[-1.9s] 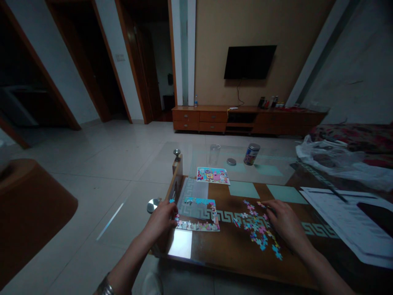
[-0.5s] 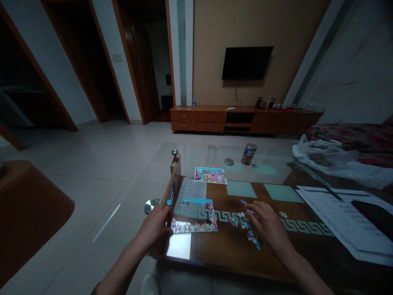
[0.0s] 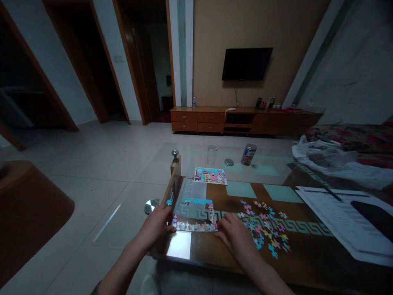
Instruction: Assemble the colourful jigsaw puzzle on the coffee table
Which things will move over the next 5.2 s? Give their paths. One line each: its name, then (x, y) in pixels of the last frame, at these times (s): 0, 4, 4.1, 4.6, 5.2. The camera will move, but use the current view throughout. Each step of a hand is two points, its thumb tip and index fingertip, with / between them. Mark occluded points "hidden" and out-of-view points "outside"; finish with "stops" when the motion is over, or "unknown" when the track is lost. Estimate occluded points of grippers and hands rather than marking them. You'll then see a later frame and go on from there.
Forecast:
left hand: (171, 227)/(171, 219) (168, 249)/(172, 231) (169, 251)/(173, 231) (174, 250)/(177, 229) (176, 248)/(178, 229)
right hand: (220, 231)/(219, 232) (193, 263)/(186, 251) (193, 262)/(186, 251) stops

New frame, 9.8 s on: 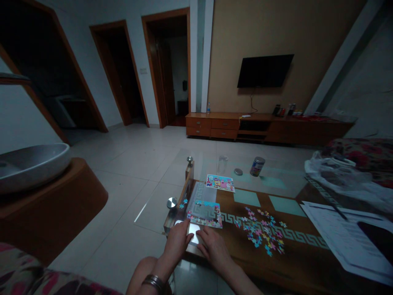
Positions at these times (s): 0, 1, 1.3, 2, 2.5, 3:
left hand: (190, 234)/(191, 222) (190, 230)/(189, 214) stops

